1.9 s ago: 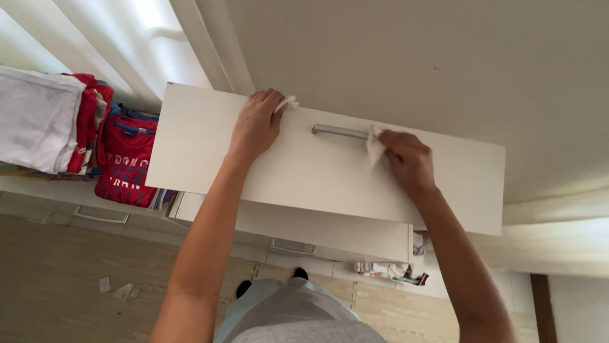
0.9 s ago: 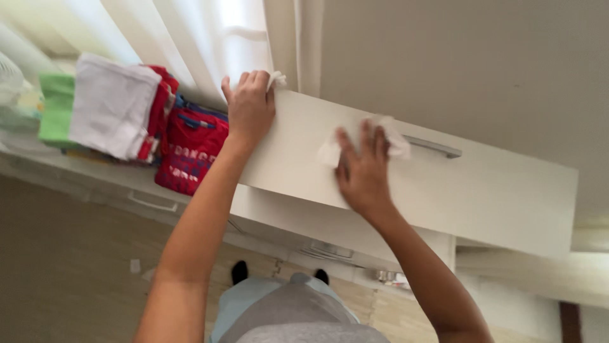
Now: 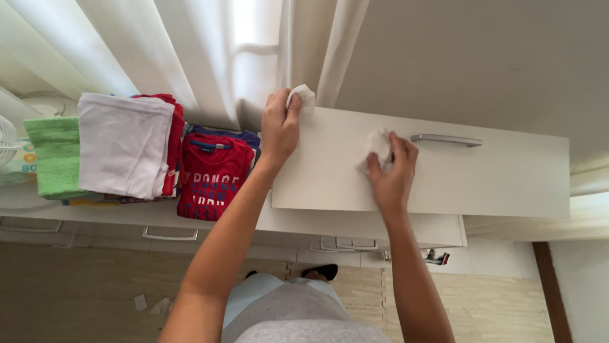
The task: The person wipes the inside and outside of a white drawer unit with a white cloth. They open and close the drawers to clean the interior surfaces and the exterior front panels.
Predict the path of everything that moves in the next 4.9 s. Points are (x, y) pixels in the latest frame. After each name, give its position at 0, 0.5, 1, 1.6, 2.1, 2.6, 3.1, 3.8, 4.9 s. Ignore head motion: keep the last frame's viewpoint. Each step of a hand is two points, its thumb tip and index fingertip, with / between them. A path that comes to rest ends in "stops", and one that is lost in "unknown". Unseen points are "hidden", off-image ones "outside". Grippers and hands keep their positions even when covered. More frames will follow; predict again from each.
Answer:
white drawer with gray handle: (423, 170) (422, 170) (413, 169) (430, 172) (406, 179) (406, 194) (400, 190) (409, 187) (435, 184)
crumpled white wipe: (304, 97) (304, 97) (303, 98) (309, 101) (290, 116) (278, 128) (274, 122) (320, 155) (334, 167)
crumpled white wipe: (378, 149) (295, 174) (274, 197) (359, 206) (487, 218) (562, 193) (563, 202) (505, 229) hidden
left hand: (295, 94)/(296, 97) (296, 92)/(296, 93) (299, 95)/(297, 98) (304, 98)/(300, 99) (288, 112)/(283, 113) (275, 122)/(269, 123) (269, 118)/(264, 118) (314, 159)/(316, 148) (318, 176)/(338, 160)
right hand: (373, 154)/(384, 133) (306, 186)/(303, 163) (274, 209)/(270, 191) (361, 206)/(357, 202) (494, 228)/(490, 216) (566, 200)/(549, 200) (569, 208)/(558, 202) (508, 227)/(506, 229) (290, 223)/(292, 222)

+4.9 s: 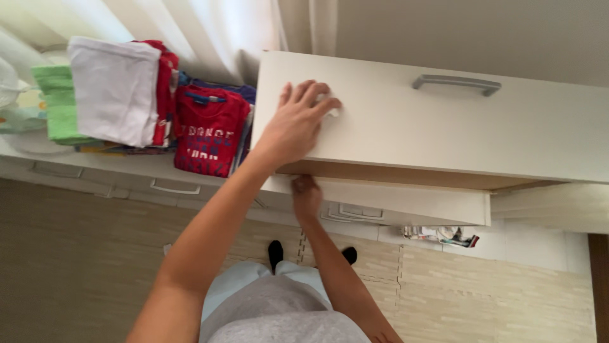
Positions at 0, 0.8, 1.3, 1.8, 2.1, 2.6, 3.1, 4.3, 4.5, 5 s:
white drawer with gray handle: (447, 133) (423, 133) (419, 133) (433, 127) (440, 137) (455, 140) (425, 143) (419, 138) (418, 140) (419, 149)
crumpled white wipe: (332, 112) (322, 104) (323, 105) (318, 102) (321, 103) (327, 105) (315, 125) (414, 104) (416, 106) (420, 110)
crumpled white wipe: hidden (272, 185) (293, 182) (325, 167) (465, 193) (374, 148) (530, 175) (607, 183) (601, 195) (597, 194)
left hand: (314, 122)/(337, 105) (315, 107)/(333, 99) (318, 107)/(332, 99) (311, 102)/(327, 97) (316, 103)/(332, 98) (320, 107)/(337, 97) (307, 129)/(321, 115) (410, 104)/(414, 100) (409, 107)/(415, 101) (415, 111)/(418, 105)
right hand: (295, 180)/(298, 179) (272, 178)/(275, 177) (293, 177)/(296, 172) (341, 161)/(347, 157) (463, 189)/(472, 189) (361, 161)/(360, 153) (521, 181)/(519, 176) outside/(603, 186) (608, 206)/(605, 192) (606, 197)/(593, 179)

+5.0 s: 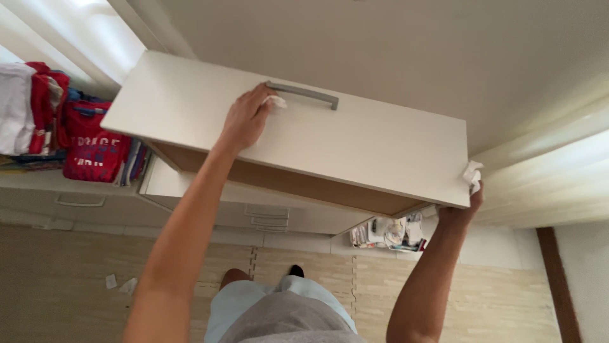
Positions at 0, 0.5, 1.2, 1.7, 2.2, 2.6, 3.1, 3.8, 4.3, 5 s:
white drawer with gray handle: (290, 141) (278, 148) (262, 149) (284, 147) (318, 170) (322, 170) (308, 173) (264, 167) (290, 146) (272, 138)
crumpled white wipe: (276, 101) (290, 116) (314, 157) (392, 176) (391, 184) (392, 185) (365, 193) (181, 221) (135, 232) (101, 109)
crumpled white wipe: (473, 175) (442, 213) (412, 193) (401, 196) (392, 199) (392, 201) (421, 151) (283, 167) (186, 96) (148, 80)
left hand: (270, 101)/(275, 97) (285, 121)/(286, 109) (320, 173)/(313, 146) (396, 196)/(386, 165) (395, 198)/(386, 172) (394, 197)/(387, 171) (361, 199)/(369, 183) (163, 220)/(168, 202) (115, 233)/(121, 218) (93, 119)/(91, 103)
right hand: (479, 177)/(467, 163) (447, 214)/(438, 201) (418, 210)/(421, 189) (381, 176)/(378, 172) (385, 214)/(385, 209) (401, 215)/(387, 199) (409, 176)/(406, 160) (274, 194)/(257, 170) (178, 115)/(163, 103) (147, 122)/(133, 94)

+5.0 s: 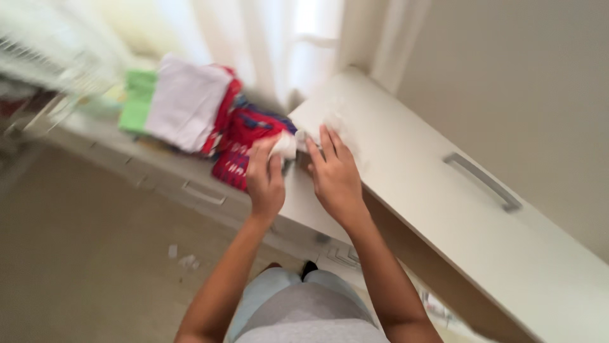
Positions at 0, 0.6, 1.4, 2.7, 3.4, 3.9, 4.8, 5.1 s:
white drawer with gray handle: (447, 224) (423, 227) (425, 249) (411, 241) (366, 262) (371, 255) (378, 235) (382, 238)
crumpled white wipe: (284, 147) (428, 232) hidden (381, 287) (340, 302) (334, 304) (269, 280) (347, 219)
crumpled white wipe: (328, 129) (536, 300) (524, 284) (525, 255) (473, 292) (432, 306) (434, 318) (438, 321)
left hand: (275, 153)/(278, 139) (450, 278)/(465, 240) (471, 292)/(492, 273) (388, 281)/(391, 281) (343, 276)/(347, 278) (332, 279)/(343, 279) (270, 275)/(266, 269) (362, 226)/(347, 217)
right hand: (312, 165)/(311, 138) (479, 281)/(507, 277) (500, 302)/(518, 281) (517, 243)/(501, 244) (424, 276)/(453, 288) (394, 301)/(417, 307) (391, 305)/(395, 305) (396, 301)/(400, 306)

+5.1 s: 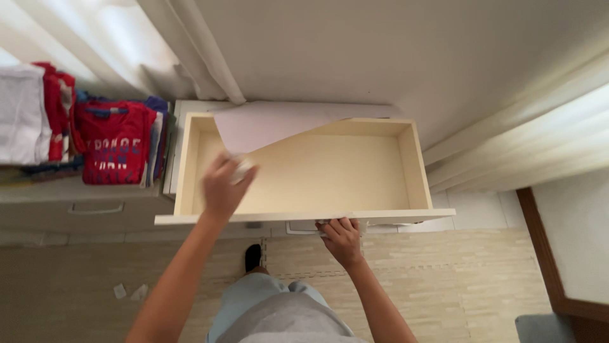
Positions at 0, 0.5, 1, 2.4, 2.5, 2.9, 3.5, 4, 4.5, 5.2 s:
white drawer with gray handle: (303, 173) (300, 183) (303, 193) (295, 181) (295, 181) (293, 179) (289, 178) (285, 180) (286, 180) (290, 164)
crumpled white wipe: (242, 171) (282, 136) (249, 23) (247, 165) (244, 166) (253, 160) (235, 157) (239, 158) (277, 157) (261, 274)
crumpled white wipe: (358, 227) (358, 235) (357, 237) (357, 227) (353, 219) (384, 163) (392, 191) (362, 250) (328, 256) (318, 247)
wood-grain liner sheet with white back: (285, 121) (278, 112) (296, 5) (286, 171) stops
left hand: (259, 171)/(242, 168) (275, 137)/(276, 136) (254, 37)/(254, 14) (267, 191)/(289, 160) (265, 191)/(288, 160) (273, 186)/(295, 156) (266, 168)/(273, 143) (266, 158)/(271, 141) (274, 158)/(280, 155) (268, 246)/(275, 245)
right hand: (320, 226)/(323, 228) (319, 233)/(323, 235) (325, 236)/(329, 239) (322, 230)/(334, 229) (339, 211)/(347, 215) (388, 140)/(396, 136) (405, 156)/(406, 171) (380, 218)/(371, 230) (340, 213)/(323, 231) (337, 206)/(311, 226)

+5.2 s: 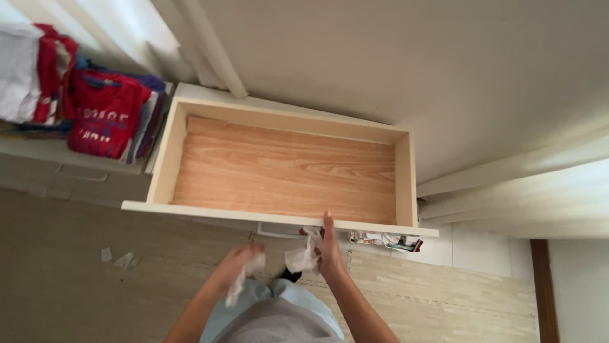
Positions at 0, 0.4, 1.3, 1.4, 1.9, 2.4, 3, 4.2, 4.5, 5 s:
white drawer with gray handle: (290, 167) (286, 158) (292, 165) (288, 174) (277, 239) (291, 240) (286, 199) (280, 184) (286, 185) (278, 185)
crumpled white wipe: (245, 274) (264, 230) (259, 252) (256, 265) (257, 314) (280, 297) (274, 243) (276, 233) (274, 228) (278, 227)
crumpled white wipe: (304, 254) (297, 240) (299, 260) (299, 271) (296, 312) (317, 298) (305, 246) (303, 235) (302, 231) (302, 227)
left hand: (255, 247)/(264, 247) (260, 200)/(269, 207) (258, 223)/(263, 224) (257, 234)/(262, 234) (254, 282)/(257, 287) (277, 269)/(280, 274) (271, 217)/(276, 223) (272, 211)/(276, 216) (270, 204)/(274, 209) (274, 206)/(277, 211)
right hand: (328, 215)/(302, 232) (322, 208)/(304, 213) (315, 236)/(306, 238) (315, 245)/(306, 248) (308, 283)/(299, 291) (325, 273)/(315, 282) (317, 228)/(307, 233) (314, 217)/(310, 220) (314, 214)/(308, 218) (313, 207)/(306, 212)

